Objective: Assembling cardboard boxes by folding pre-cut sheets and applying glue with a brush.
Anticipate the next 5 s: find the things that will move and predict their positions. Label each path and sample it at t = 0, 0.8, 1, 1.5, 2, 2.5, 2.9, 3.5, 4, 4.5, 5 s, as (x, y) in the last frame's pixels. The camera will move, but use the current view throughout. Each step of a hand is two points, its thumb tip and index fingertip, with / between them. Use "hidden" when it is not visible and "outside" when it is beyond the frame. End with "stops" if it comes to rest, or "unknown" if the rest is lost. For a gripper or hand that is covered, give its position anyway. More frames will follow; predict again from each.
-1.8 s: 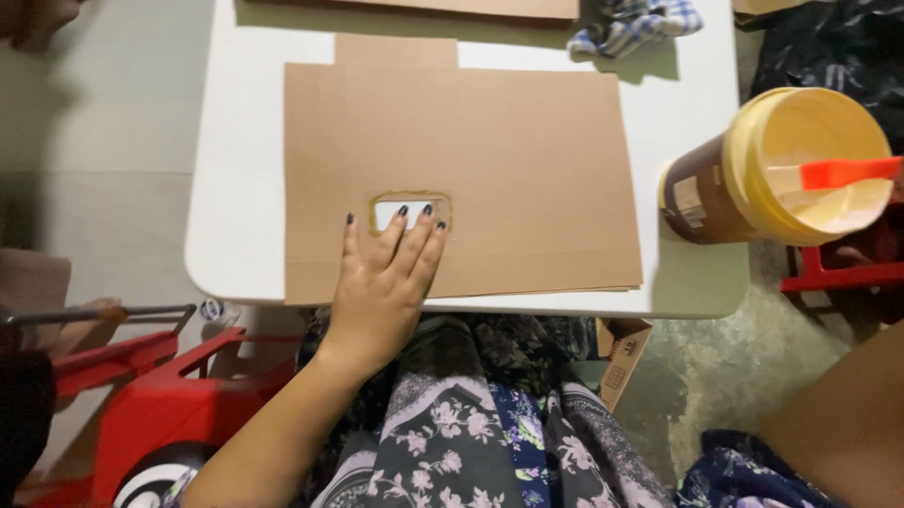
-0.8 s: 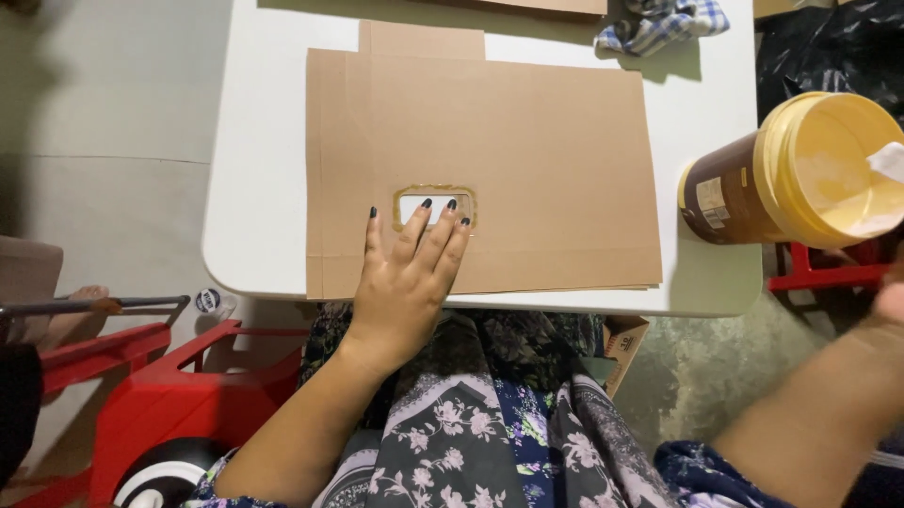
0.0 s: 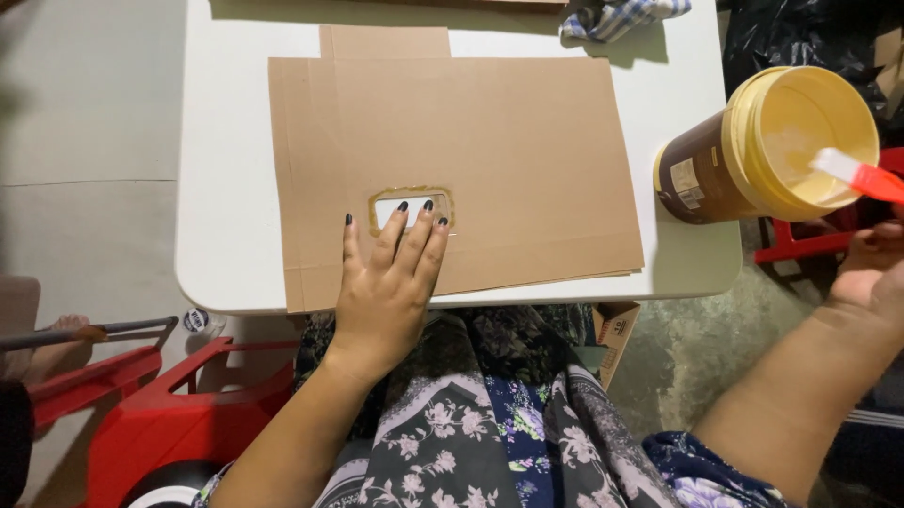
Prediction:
orange glue brush: (887, 185) (889, 184) (877, 176) (401, 158) (291, 217) (291, 169) (288, 175) (282, 137) (282, 113) (285, 37) (271, 205)
left hand: (414, 276)/(442, 226) (418, 278)/(446, 225) (417, 280)/(445, 231) (421, 279)/(437, 249) (418, 279)/(428, 256) (417, 272)/(427, 247) (422, 278)/(432, 242) (418, 274)/(430, 237) (422, 277)/(437, 238) (418, 278)/(431, 257) (415, 273)/(425, 246)
right hand: outside outside (879, 200)/(883, 217) (399, 140)/(405, 131) (273, 214)/(275, 216) (276, 154)/(276, 157) (276, 162)/(277, 165) (268, 126)/(272, 128) (279, 97)/(272, 98) (276, 29)/(275, 31) (250, 207)/(252, 200)

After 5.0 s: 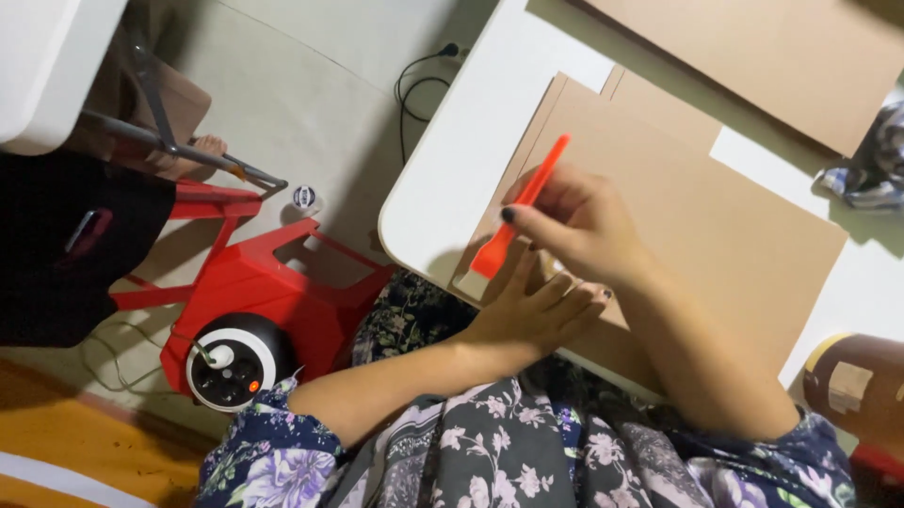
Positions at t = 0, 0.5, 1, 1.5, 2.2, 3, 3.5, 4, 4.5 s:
orange glue brush: (518, 212) (513, 216) (550, 185) (544, 200) (508, 226) (509, 225) (577, 148) (618, 86) (690, 27)
right hand: (503, 206)/(504, 198) (513, 203)/(512, 193) (539, 190)/(536, 181) (532, 196)/(529, 186) (501, 221)/(499, 213) (498, 223)/(498, 218) (567, 145)/(570, 142) (618, 76)/(619, 74) (676, 21)/(682, 20)

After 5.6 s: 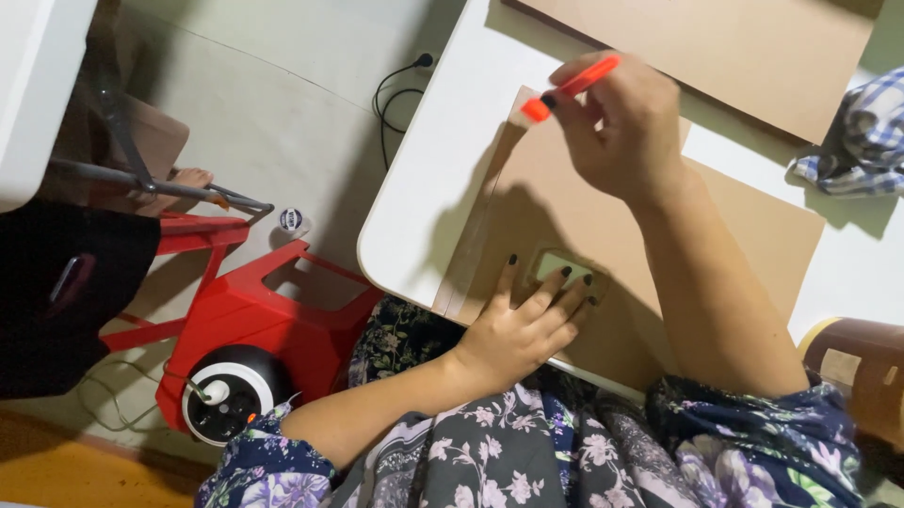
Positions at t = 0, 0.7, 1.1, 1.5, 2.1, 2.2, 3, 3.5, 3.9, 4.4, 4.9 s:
orange glue brush: (562, 93) (537, 143) (563, 93) (519, 194) (504, 239) (537, 220) (572, 162) (581, 100) (571, 105) (560, 107) (613, 37)
right hand: (558, 85)/(561, 86) (535, 138)/(538, 137) (564, 87)/(564, 89) (509, 195)/(507, 197) (504, 239)/(498, 237) (523, 211)/(519, 216) (559, 160)/(558, 161) (577, 93)/(578, 97) (567, 100)/(571, 99) (556, 98)/(560, 101) (607, 36)/(607, 39)

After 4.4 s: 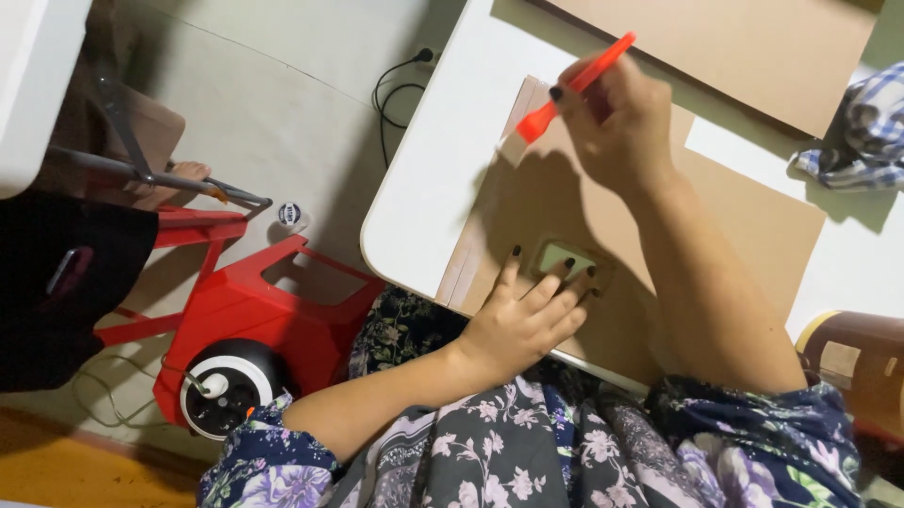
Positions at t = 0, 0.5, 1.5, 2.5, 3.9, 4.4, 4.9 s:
orange glue brush: (566, 96) (621, 25) (516, 233) outside outside (869, 295) (628, 149)
left hand: (562, 315)/(585, 305) (555, 318)/(592, 302) (570, 306)/(590, 289) (558, 322)/(607, 295) (554, 327)/(611, 304) (570, 321)/(612, 301) (582, 318)/(602, 306)
right hand: (563, 87)/(567, 90) (615, 24)/(615, 27) (505, 233)/(501, 218) outside outside unknown

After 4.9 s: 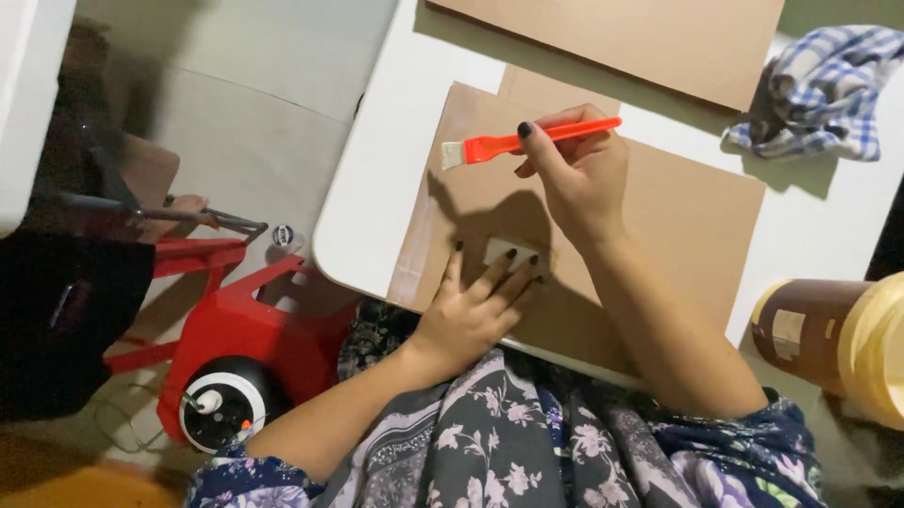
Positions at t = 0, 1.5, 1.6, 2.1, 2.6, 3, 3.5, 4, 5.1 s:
orange glue brush: (531, 138) (528, 88) (520, 100) (521, 106) (526, 85) (541, 73) (440, 250) (438, 243) (522, 41)
left hand: (518, 304)/(536, 291) (502, 304)/(528, 296) (503, 306)/(527, 296) (497, 306)/(530, 296) (500, 304)/(532, 293) (504, 304)/(536, 288) (513, 299)/(528, 281) (515, 300)/(530, 280) (501, 304)/(533, 292)
right hand: (521, 131)/(532, 132) (515, 72)/(523, 76) (510, 85)/(517, 89) (507, 98)/(513, 99) (516, 75)/(525, 75) (526, 65)/(535, 67) (425, 242)/(428, 237) (423, 240)/(422, 235) (515, 30)/(521, 25)

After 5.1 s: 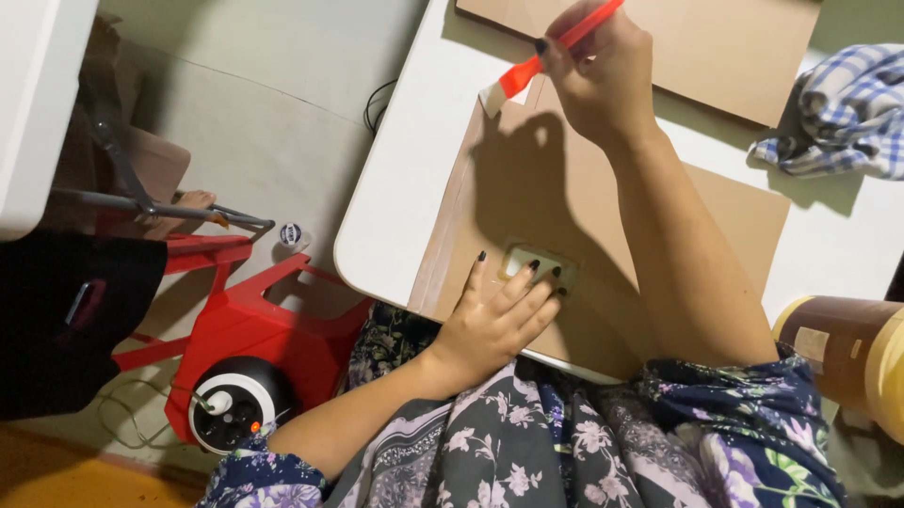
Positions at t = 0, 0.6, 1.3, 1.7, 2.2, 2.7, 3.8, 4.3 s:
orange glue brush: (552, 52) (583, 61) outside outside stops
cardboard box blank with window: (593, 237) (593, 237) (593, 237) (593, 237) (593, 237) (570, 252) stops
left hand: (524, 316)/(556, 304) (527, 316)/(558, 302) (499, 363)/(558, 295) (544, 396)/(556, 301) (658, 367)/(693, 324) (648, 369)/(676, 324) stops
right hand: (550, 43)/(556, 38) (586, 49)/(593, 49) outside outside (718, 330)/(739, 335) (753, 218)/(758, 230) (717, 299)/(724, 305) (697, 353)/(706, 359)

